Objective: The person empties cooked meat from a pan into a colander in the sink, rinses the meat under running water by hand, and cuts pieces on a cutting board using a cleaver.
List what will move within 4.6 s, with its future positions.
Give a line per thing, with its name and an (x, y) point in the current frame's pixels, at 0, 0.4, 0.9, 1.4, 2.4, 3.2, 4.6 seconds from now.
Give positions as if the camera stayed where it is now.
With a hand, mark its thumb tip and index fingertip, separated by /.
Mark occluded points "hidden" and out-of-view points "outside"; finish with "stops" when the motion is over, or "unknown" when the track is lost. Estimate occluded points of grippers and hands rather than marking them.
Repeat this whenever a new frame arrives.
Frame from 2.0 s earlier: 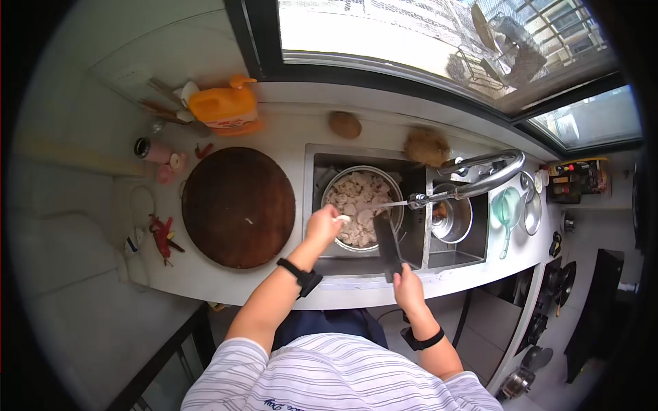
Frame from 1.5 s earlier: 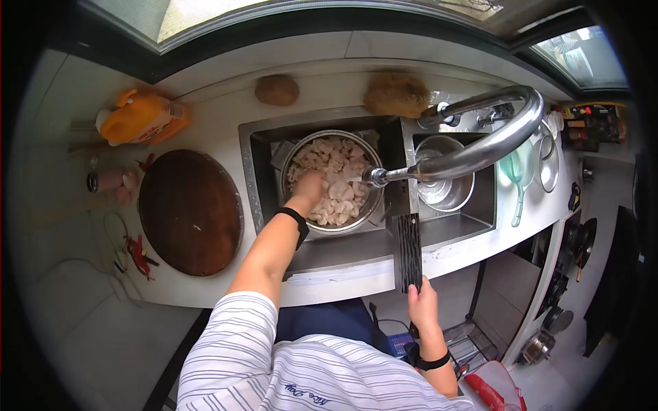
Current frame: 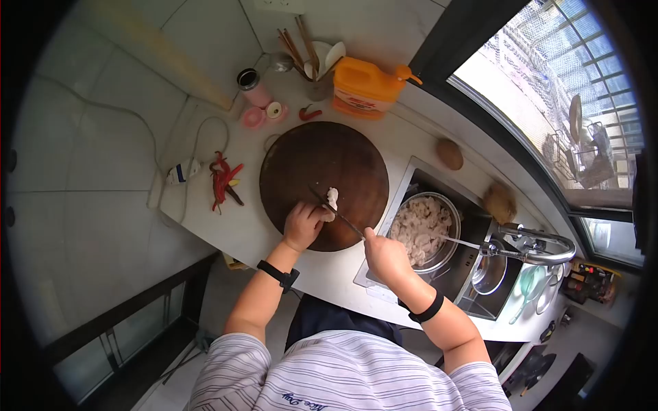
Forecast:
dark steel cleaver: (341, 217) (327, 205) (426, 260) (453, 309) (458, 307) (460, 305) (371, 215)
pale cooked meat piece: (331, 199) (326, 192) (338, 184) hidden hidden hidden hidden
pinkish cooked meat chunk: hidden hidden hidden hidden hidden (434, 239) (339, 202)
left hand: (320, 217)/(324, 212) (327, 228)/(331, 224) (349, 200)/(351, 190) (442, 229)/(445, 225) (434, 240)/(438, 231) (438, 234)/(440, 231) (336, 206)/(331, 199)
right hand: (371, 244)/(373, 241) (347, 229)/(349, 225) (433, 292)/(439, 284) (450, 333)/(452, 329) (455, 328)/(457, 326) (458, 327)/(458, 325) (391, 246)/(397, 243)

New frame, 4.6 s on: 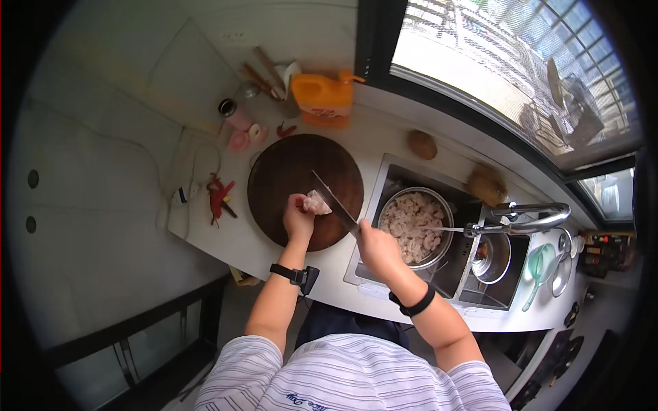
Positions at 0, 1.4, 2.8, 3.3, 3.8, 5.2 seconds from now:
dark steel cleaver: (337, 208) (347, 203) (458, 316) (456, 314) (456, 310) (487, 305)
left hand: (314, 207)/(309, 201) (318, 201)/(305, 183) (417, 245)/(423, 241) (428, 230)/(428, 227) (424, 228)/(426, 223) (443, 217)/(446, 215)
right hand: (361, 235)/(367, 231) (363, 230)/(368, 224) (454, 337)/(455, 335) (453, 335)/(454, 333) (453, 332)/(454, 331) (480, 327)/(487, 318)

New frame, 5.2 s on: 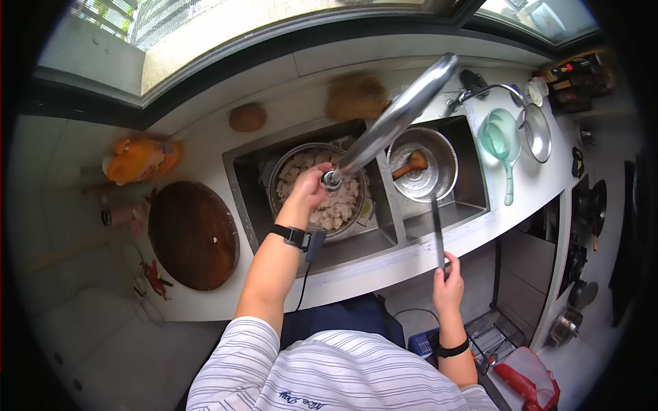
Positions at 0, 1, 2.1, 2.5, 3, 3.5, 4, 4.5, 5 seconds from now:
dark steel cleaver: (439, 238) (335, 245) (186, 261) (277, 269) (404, 270) (462, 241) (423, 236) (324, 250) (191, 256)
pale cooked meat chunk: hidden (244, 223) (190, 257) (191, 237) hidden hidden hidden hidden hidden
pale cooked meat strip: hidden hidden hidden hidden hidden hidden (305, 202) (241, 214) (202, 254)
left hand: (324, 168)/(327, 164) (242, 217)/(250, 213) (193, 270)/(194, 269) (197, 239)/(184, 232) (303, 183)/(295, 175) (344, 208)/(346, 200) (307, 195)/(307, 189) (238, 217)/(233, 211) (198, 256)/(195, 257)
right hand: (441, 271)/(448, 255) (359, 283)/(361, 270) (212, 270)/(213, 265) (306, 295)/(308, 286) (415, 300)/(418, 293) (471, 269)/(473, 260) (445, 263)/(447, 257) (351, 279)/(356, 265) (221, 271)/(220, 264)

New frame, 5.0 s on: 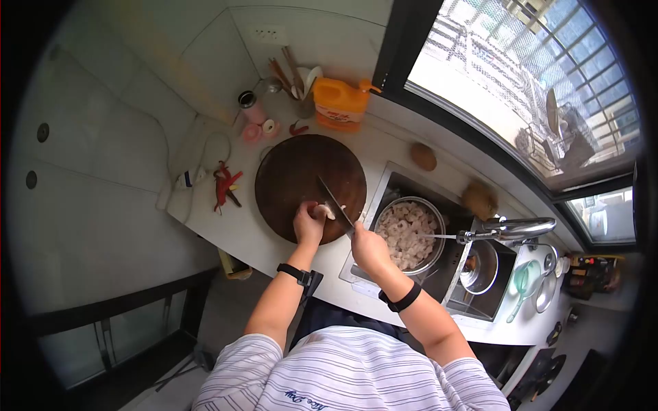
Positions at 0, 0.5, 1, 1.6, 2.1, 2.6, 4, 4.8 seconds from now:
dark steel cleaver: (337, 207) (321, 205) (409, 262) (454, 326) (465, 311) (458, 307) (456, 286) (321, 214)
pale cooked meat strip: (326, 211) (330, 207) (355, 204) hidden hidden hidden hidden hidden
ragged cooked meat piece: hidden hidden hidden hidden hidden hidden (416, 226) (325, 203)
left hand: (321, 210)/(315, 207) (324, 216)/(321, 213) (354, 209)/(352, 201) (404, 228)/(404, 219) (413, 234)/(414, 226) (410, 249)/(411, 240) (421, 232)/(419, 226) (313, 215)/(306, 212)
right hand: (357, 237)/(360, 232) (340, 229)/(342, 225) (415, 291)/(421, 287) (449, 347)/(450, 346) (463, 334)/(463, 333) (458, 328)/(458, 327) (459, 310)/(463, 305) (347, 243)/(349, 237)

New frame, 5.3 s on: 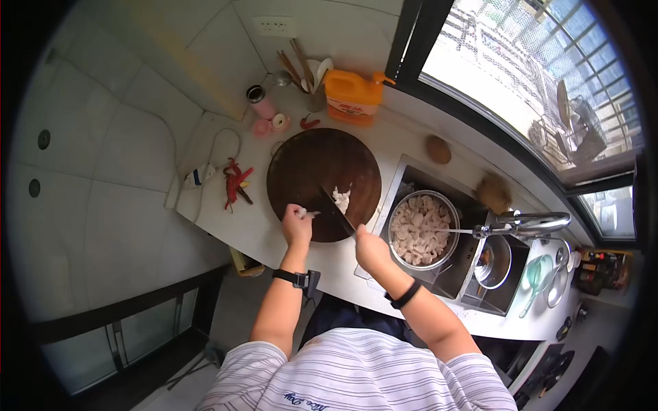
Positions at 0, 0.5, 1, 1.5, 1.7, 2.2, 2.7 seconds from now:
dark steel cleaver: (338, 211) (444, 295) (458, 329) (466, 309) (466, 305) (457, 310) (458, 308)
ragged cooked meat piece: (341, 199) (397, 213) hidden hidden hidden hidden hidden
left hand: (310, 214)/(303, 208) (400, 216)/(400, 209) (438, 219)/(435, 212) (442, 228)/(442, 226) (434, 230)/(435, 226) (421, 224)/(422, 220) (423, 215)/(426, 210)
right hand: (362, 241)/(363, 236) (446, 321)/(452, 314) (455, 350)/(456, 347) (465, 333)/(466, 330) (466, 329)/(468, 327) (457, 333)/(459, 331) (459, 330)/(460, 328)

